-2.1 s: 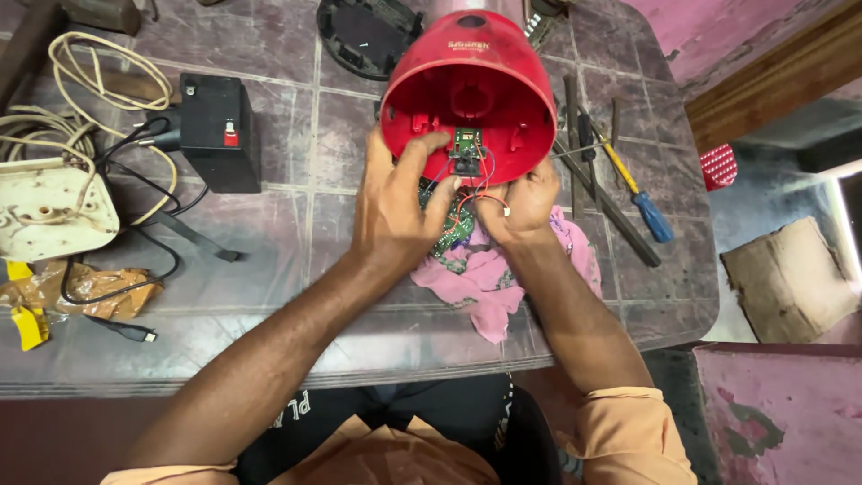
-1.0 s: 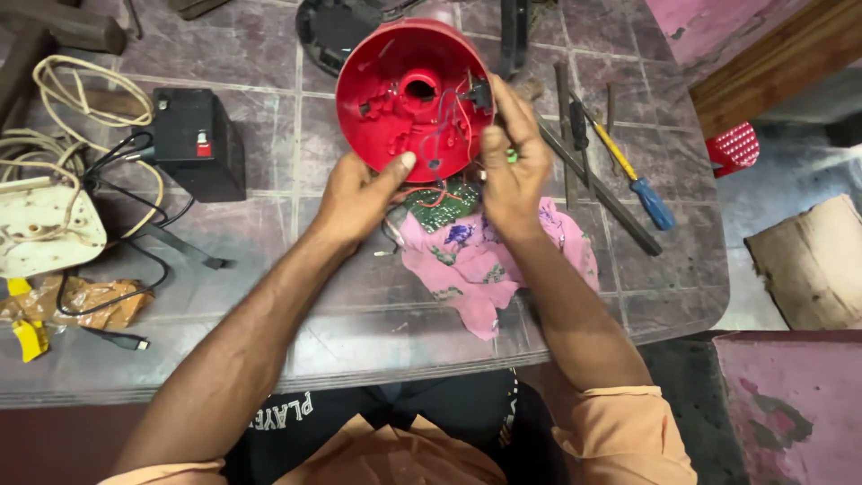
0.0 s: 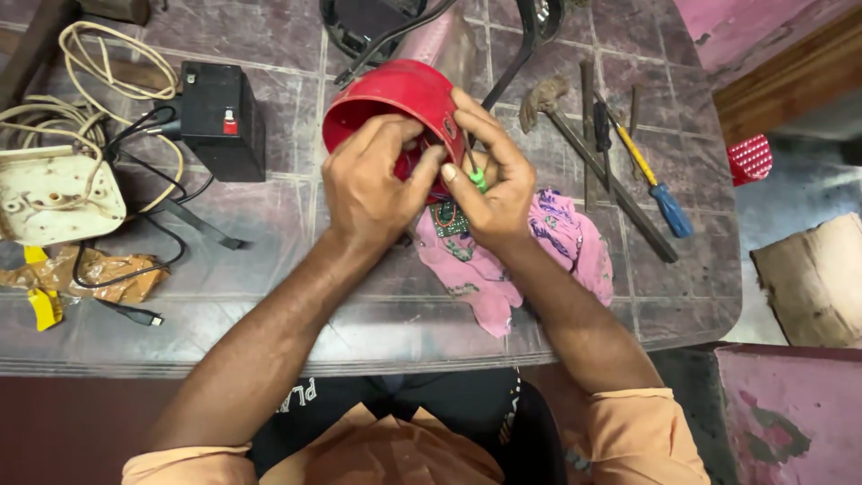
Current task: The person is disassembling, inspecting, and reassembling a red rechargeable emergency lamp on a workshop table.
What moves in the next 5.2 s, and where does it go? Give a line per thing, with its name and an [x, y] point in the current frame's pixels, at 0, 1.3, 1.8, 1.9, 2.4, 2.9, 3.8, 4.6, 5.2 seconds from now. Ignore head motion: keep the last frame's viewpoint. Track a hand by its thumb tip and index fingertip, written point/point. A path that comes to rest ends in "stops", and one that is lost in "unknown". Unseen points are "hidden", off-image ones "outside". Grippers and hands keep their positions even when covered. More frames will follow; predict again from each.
red emergency lamp housing: [400, 97] [407, 103] [411, 103] [412, 104] [407, 110] [407, 110] [407, 110] [410, 108] [489, 88]
small green screwdriver: [475, 170] [483, 166] [485, 166] [484, 164] [549, 137] [529, 205] [530, 208] [525, 172] [550, 165]
small circuit board with black socket: hidden hidden [440, 151] [438, 151] [433, 179] [472, 191] [471, 192] [512, 140] [539, 107]
left hand: [439, 149]/[419, 124] [443, 153]/[423, 127] [442, 158]/[425, 144] [441, 159]/[420, 148] [441, 188]/[413, 171] [467, 212]/[461, 176] [466, 199]/[470, 172] [427, 168]/[437, 117] [466, 190]/[475, 133]
right hand: [450, 165]/[459, 113] [444, 173]/[457, 124] [452, 160]/[462, 127] [453, 157]/[463, 125] [525, 132]/[502, 122] [467, 226]/[485, 172] [470, 202]/[496, 178] [471, 179]/[511, 109] [550, 129]/[550, 82]

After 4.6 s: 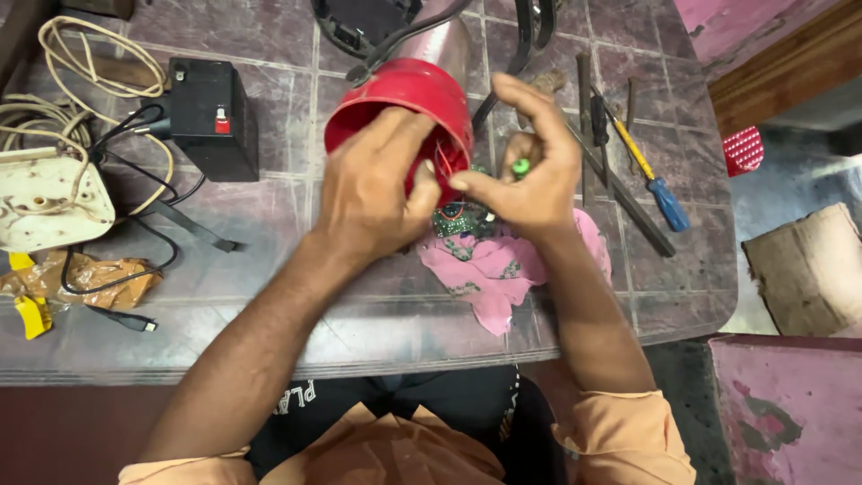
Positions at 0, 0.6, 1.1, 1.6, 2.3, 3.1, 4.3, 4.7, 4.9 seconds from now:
red emergency lamp housing: [403, 101] [485, 79] [486, 70] [407, 82] [378, 80] [370, 79] stops
small green screwdriver: [521, 166] [550, 157] [545, 171] [508, 178] [459, 187] [510, 154] [503, 138] [512, 138] [512, 138]
small circuit board with black socket: [509, 133] [535, 98] [528, 117] [468, 129] [430, 151] [448, 136] [462, 139] stops
pink floral cloth: [506, 267] [506, 267] [506, 267] [506, 267] [506, 267] [506, 267] [506, 267] [509, 250] [518, 221]
left hand: [421, 163]/[431, 110] [462, 186]/[470, 126] [485, 196]/[502, 155] [457, 144]/[452, 115] [442, 159]/[431, 147] [437, 147]/[419, 109] [454, 164]/[452, 105] stops
right hand: [467, 174]/[507, 101] [547, 121]/[547, 72] [539, 151]/[534, 99] [465, 168]/[473, 105] [430, 182]/[453, 97] [496, 114]/[481, 94] [518, 161]/[520, 147] [551, 193]/[546, 179] [554, 133]/[554, 127]

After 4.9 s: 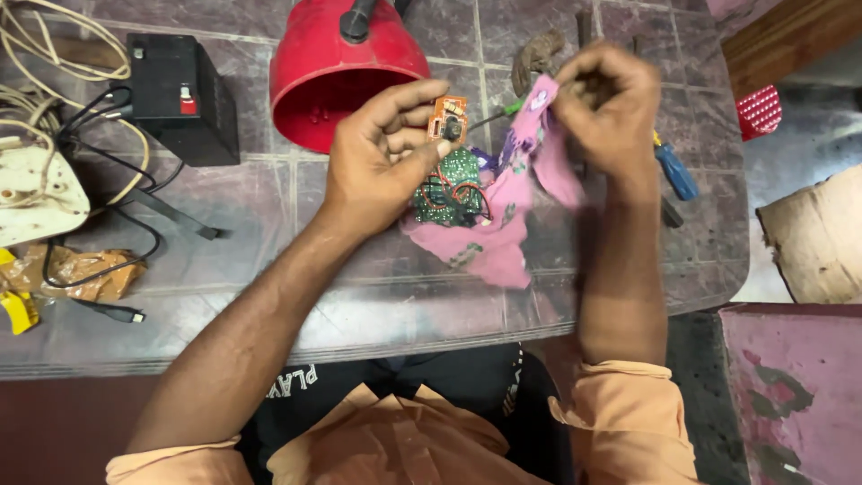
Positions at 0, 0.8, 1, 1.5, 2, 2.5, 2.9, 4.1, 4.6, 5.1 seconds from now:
small circuit board with black socket: [448, 120] [450, 133] [459, 131] [390, 90] [373, 92] [457, 153] [504, 187] [429, 170] stops
large orange and green circuit board with wires: [448, 191] [448, 191] [448, 191] [448, 191] [408, 182] [683, 37] [525, 80] [503, 126] [484, 102] [489, 101]
pink floral cloth: [509, 202] [492, 222] [498, 207] [514, 197] [495, 216] [532, 156] [493, 152] [515, 223] stops
left hand: [441, 148]/[440, 84] [448, 156]/[445, 101] [455, 157]/[447, 105] [413, 123]/[372, 56] [390, 111]/[339, 60] [308, 85]/[313, 40] [484, 214]/[478, 154] [451, 150]/[419, 104] [436, 142]/[433, 98] [431, 141]/[432, 85]
right hand: [551, 103]/[552, 97] [495, 136]/[491, 125] [546, 156]/[539, 145] [598, 113]/[603, 90] [442, 195]/[423, 147] [710, 70]/[718, 25] [572, 87]/[559, 54] [551, 93]/[542, 110] [550, 125]/[524, 91] [551, 114]/[532, 78]

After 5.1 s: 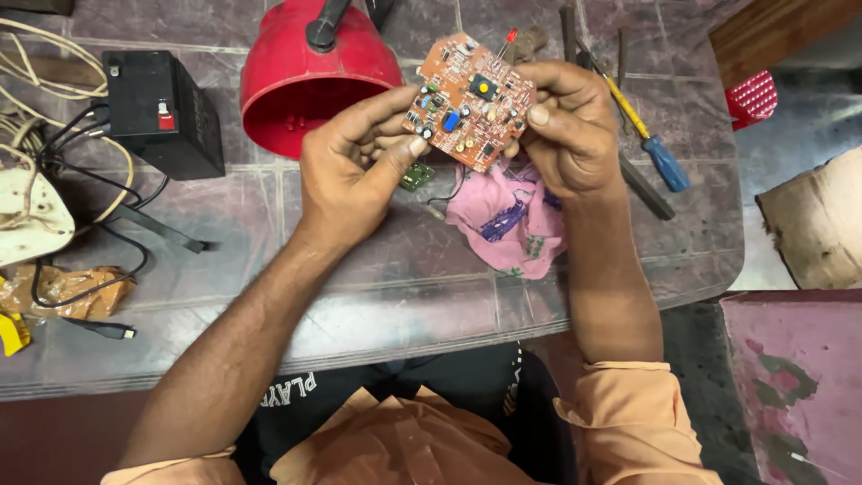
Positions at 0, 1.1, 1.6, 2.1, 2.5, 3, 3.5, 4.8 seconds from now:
red emergency lamp housing: [321, 62] [321, 62] [321, 62] [321, 62] [321, 62] [321, 62] [321, 62] [296, 56]
large orange and green circuit board with wires: [469, 102] [474, 102] [475, 116] [473, 114] [479, 132] [486, 143] [467, 122] [506, 119]
left hand: [416, 144]/[414, 88] [416, 143]/[411, 93] [434, 157]/[441, 116] [426, 157]/[447, 126] [427, 162]/[442, 142] [433, 173]/[445, 155] [435, 166]/[428, 132] [215, 64]/[228, 34]
right hand: [537, 111]/[516, 75] [537, 115]/[522, 78] [539, 121]/[514, 86] [515, 118]/[512, 52] [519, 105]/[510, 85] [531, 102]/[520, 97] [507, 138]/[490, 107] [555, 109]/[519, 85]

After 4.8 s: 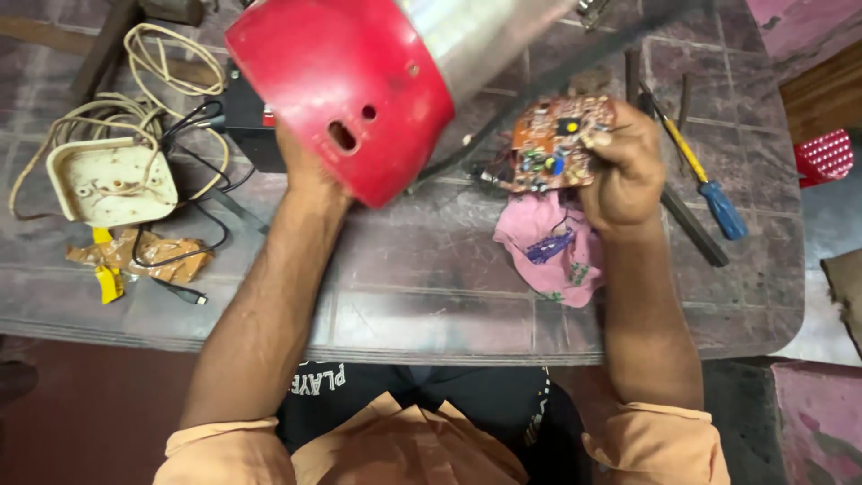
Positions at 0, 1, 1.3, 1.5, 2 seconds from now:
red emergency lamp housing: [377, 74] [413, 102] [398, 88] [398, 92] [384, 95]
large orange and green circuit board with wires: [560, 143] [502, 174] [505, 172] [508, 175] [674, 97]
left hand: [313, 74]/[326, 51] [331, 77]/[350, 57] [329, 70]/[327, 44] [335, 67]/[328, 37] [319, 63]/[316, 36]
right hand: [607, 138]/[575, 113] [525, 167]/[512, 151] [526, 162]/[513, 149] [533, 164]/[520, 152] [697, 98]/[669, 88]

